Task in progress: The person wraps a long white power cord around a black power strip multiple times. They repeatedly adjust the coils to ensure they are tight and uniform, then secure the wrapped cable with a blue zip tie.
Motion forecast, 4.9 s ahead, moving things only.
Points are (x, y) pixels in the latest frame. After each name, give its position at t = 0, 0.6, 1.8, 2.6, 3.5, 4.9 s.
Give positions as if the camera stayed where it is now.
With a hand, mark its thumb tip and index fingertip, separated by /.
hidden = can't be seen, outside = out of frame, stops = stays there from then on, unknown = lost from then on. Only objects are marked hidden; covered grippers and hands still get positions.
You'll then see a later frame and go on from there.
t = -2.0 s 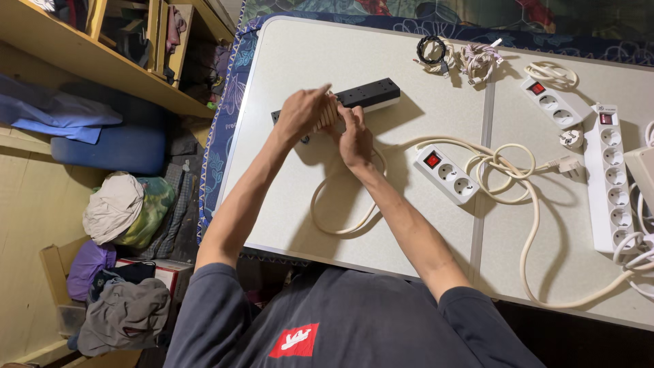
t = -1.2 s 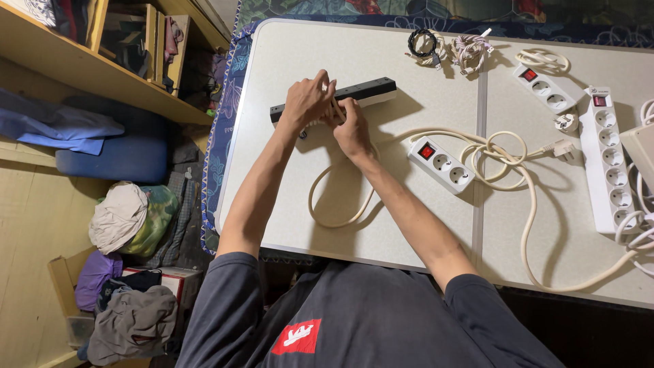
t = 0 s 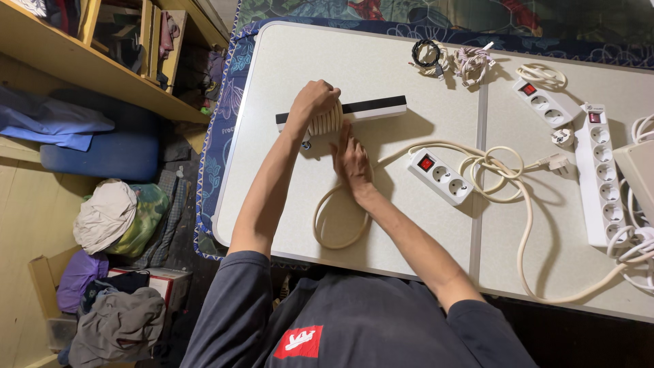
long black and white power strip: (340, 116) (339, 110) (348, 112) (343, 109) (341, 107) (338, 95)
long thick off-white power cord: (368, 179) (369, 166) (386, 174) (366, 169) (369, 150) (403, 150)
left hand: (334, 90)/(329, 102) (334, 89)/(327, 99) (332, 105)/(339, 87) (331, 101)/(337, 91) (335, 132)/(339, 93) (339, 125)/(324, 82)
right hand: (332, 144)/(349, 123) (304, 138)/(340, 96) (335, 106)/(342, 93) (314, 138)/(337, 91) (390, 126)/(387, 98) (394, 175)/(396, 173)

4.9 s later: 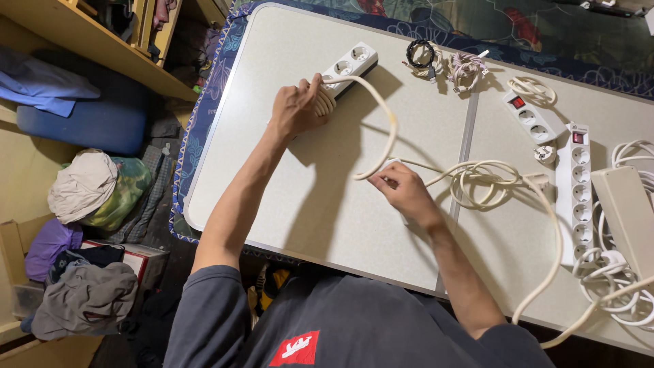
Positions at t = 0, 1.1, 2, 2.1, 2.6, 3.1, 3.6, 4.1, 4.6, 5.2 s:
long black and white power strip: (327, 89) (326, 93) (325, 99) (325, 98) (312, 98) (322, 108) (317, 99) (317, 105) (313, 96) (306, 86)
long thick off-white power cord: (386, 153) (400, 136) (364, 152) (360, 149) (353, 142) (346, 155) (316, 102) (315, 105) (310, 103) (301, 110)
white three-socket power strip with red switch: (406, 191) (386, 195) stops
left hand: (325, 120)/(313, 73) (316, 107)/(313, 80) (316, 114)/(315, 83) (317, 112)/(316, 82) (302, 75)/(303, 83) (306, 143)/(314, 94) (304, 124)/(303, 80) (312, 119)/(304, 88) (313, 115)/(308, 78) (286, 94)/(291, 79)
right hand: (372, 178)/(376, 176) (309, 98)/(315, 72) (303, 140)/(336, 92) (290, 138)/(333, 93) (294, 124)/(320, 87) (311, 116)/(322, 90) (332, 127)/(335, 96) (321, 140)/(335, 109) (318, 126)/(327, 103) (310, 110)/(308, 98)

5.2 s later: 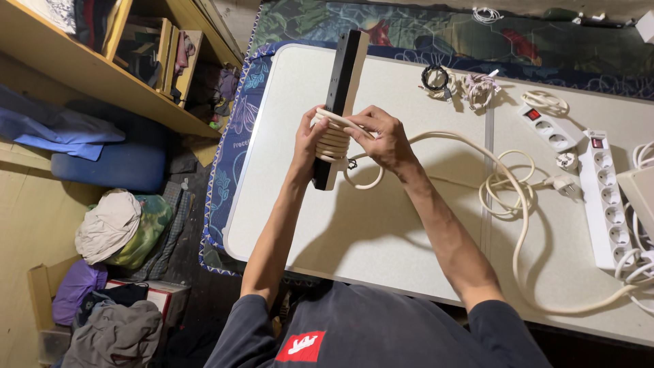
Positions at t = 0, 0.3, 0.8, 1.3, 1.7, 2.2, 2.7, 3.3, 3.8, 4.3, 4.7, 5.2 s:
long black and white power strip: (339, 112) (337, 107) (326, 114) (333, 117) (326, 125) (331, 125) (354, 134) (371, 148) (379, 151) (360, 155) (358, 137) (403, 152)
long thick off-white power cord: (337, 135) (334, 136) (333, 142) (336, 145) (327, 133) (332, 132) (354, 148) (371, 153) (375, 143) (383, 145) (382, 143) (418, 135)
left hand: (323, 121)/(323, 108) (314, 116)/(328, 107) (300, 122)/(341, 120) (302, 129)/(351, 122) (300, 127)/(339, 115) (302, 129)/(337, 116) (324, 131)/(361, 132) (337, 145)/(365, 150) (378, 172)/(374, 112) (344, 177)/(367, 125) (323, 144)/(344, 130) (367, 160)/(384, 136)
right hand: (348, 134)/(346, 123) (341, 136)/(348, 107) (376, 137)/(367, 123) (382, 124)/(374, 114) (355, 143)/(360, 117) (344, 192)/(369, 117) (358, 169)/(384, 132) (373, 184)/(406, 147) (394, 158)/(399, 132) (383, 170)/(391, 130) (371, 158)/(399, 126) (433, 155)/(431, 125)

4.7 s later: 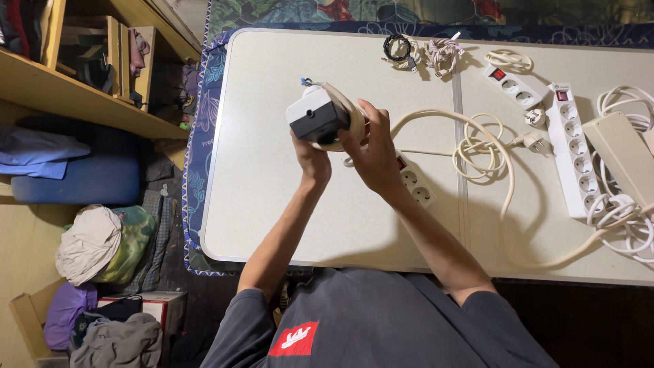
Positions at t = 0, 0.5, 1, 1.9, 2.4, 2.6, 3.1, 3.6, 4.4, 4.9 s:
long black and white power strip: (325, 118) (371, 126) (372, 119) (347, 134) (345, 126) (342, 125) (342, 127) (349, 127) (374, 127) (374, 119)
long thick off-white power cord: (349, 121) (382, 107) (401, 115) (332, 133) (336, 128) (336, 124) (341, 127) (345, 126) (378, 125) (379, 117)
left hand: (291, 129)/(312, 112) (336, 139)/(351, 113) (343, 131)/(306, 70) (323, 162)/(316, 109) (339, 154)/(334, 105) (341, 149)/(331, 104) (338, 153)/(335, 110) (342, 151)/(352, 103) (376, 147)/(377, 107) (384, 132)/(376, 97)
right hand: (338, 137)/(364, 100) (397, 124)/(393, 95) (393, 113)/(404, 86) (320, 131)/(341, 106) (351, 119)/(348, 110) (352, 128)/(352, 114) (378, 122)/(383, 105) (368, 119)/(360, 99) (400, 129)/(396, 104) (389, 123)/(395, 105)

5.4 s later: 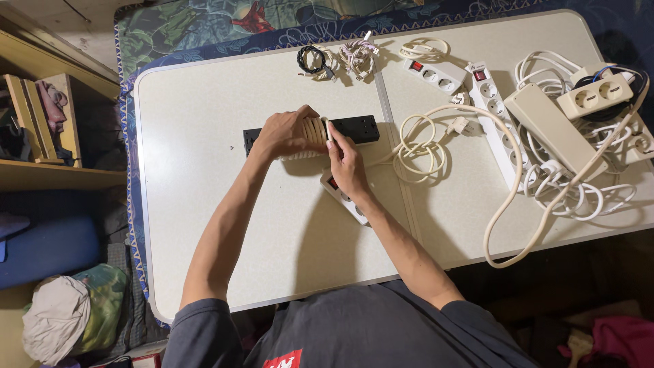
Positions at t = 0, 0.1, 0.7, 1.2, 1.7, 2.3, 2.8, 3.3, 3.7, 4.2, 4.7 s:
long black and white power strip: (311, 138) (311, 136) (305, 121) (297, 123) (297, 130) (299, 133) (285, 130) (279, 144) (270, 136) (255, 138) (265, 143)
long thick off-white power cord: (315, 135) (314, 133) (296, 127) (291, 142) (289, 140) (297, 142) (286, 122) (295, 127) (276, 113) (263, 123) (268, 123)
left hand: (326, 154)/(313, 117) (324, 153)/(314, 118) (309, 131)/(300, 98) (271, 112)/(296, 118) (270, 114)/(306, 126) (278, 117)/(305, 115) (247, 156)/(270, 99) (296, 161)/(280, 111) (285, 138)/(257, 103) (285, 139)/(247, 118) (297, 163)/(246, 128)
right hand: (328, 143)/(328, 123) (327, 144)/(328, 124) (314, 147)/(327, 115) (307, 130)/(297, 111) (308, 207)/(310, 117) (300, 186)/(303, 118) (296, 172)/(297, 93) (301, 164)/(285, 90) (297, 139)/(304, 98) (269, 165)/(291, 99) (281, 163)/(285, 98)

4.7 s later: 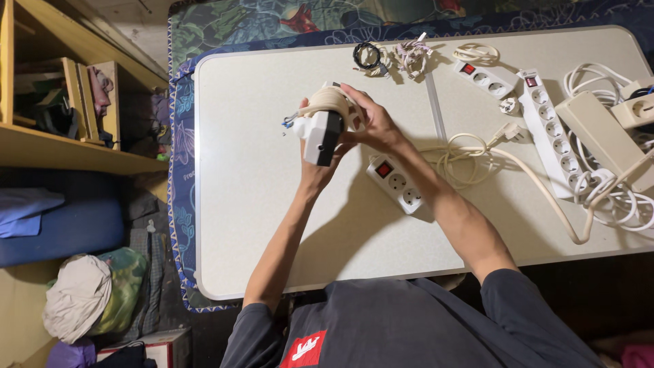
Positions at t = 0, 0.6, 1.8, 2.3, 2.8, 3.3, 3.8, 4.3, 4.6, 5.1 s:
long black and white power strip: (325, 123) (319, 119) (323, 124) (343, 137) (334, 136) (357, 133) (355, 134) (356, 131) (353, 126) (362, 140)
long thick off-white power cord: (330, 103) (322, 118) (327, 123) (343, 135) (343, 138) (361, 130) (357, 130) (355, 128) (348, 136) (363, 154)
left hand: (354, 143)/(310, 106) (322, 184)/(309, 136) (323, 149)/(323, 108) (340, 154)/(334, 114) (346, 161)/(345, 108) (370, 152)/(363, 109) (364, 151)/(360, 115) (368, 142)/(356, 111) (356, 133)/(344, 107) (334, 131)/(377, 130)
right hand: (339, 142)/(345, 84) (322, 143)/(334, 91) (344, 118)/(340, 104) (359, 133)/(357, 119) (355, 133)/(351, 118) (380, 146)/(379, 124) (373, 147)/(372, 129) (375, 144)/(374, 126) (383, 144)/(374, 126) (390, 131)/(391, 119)

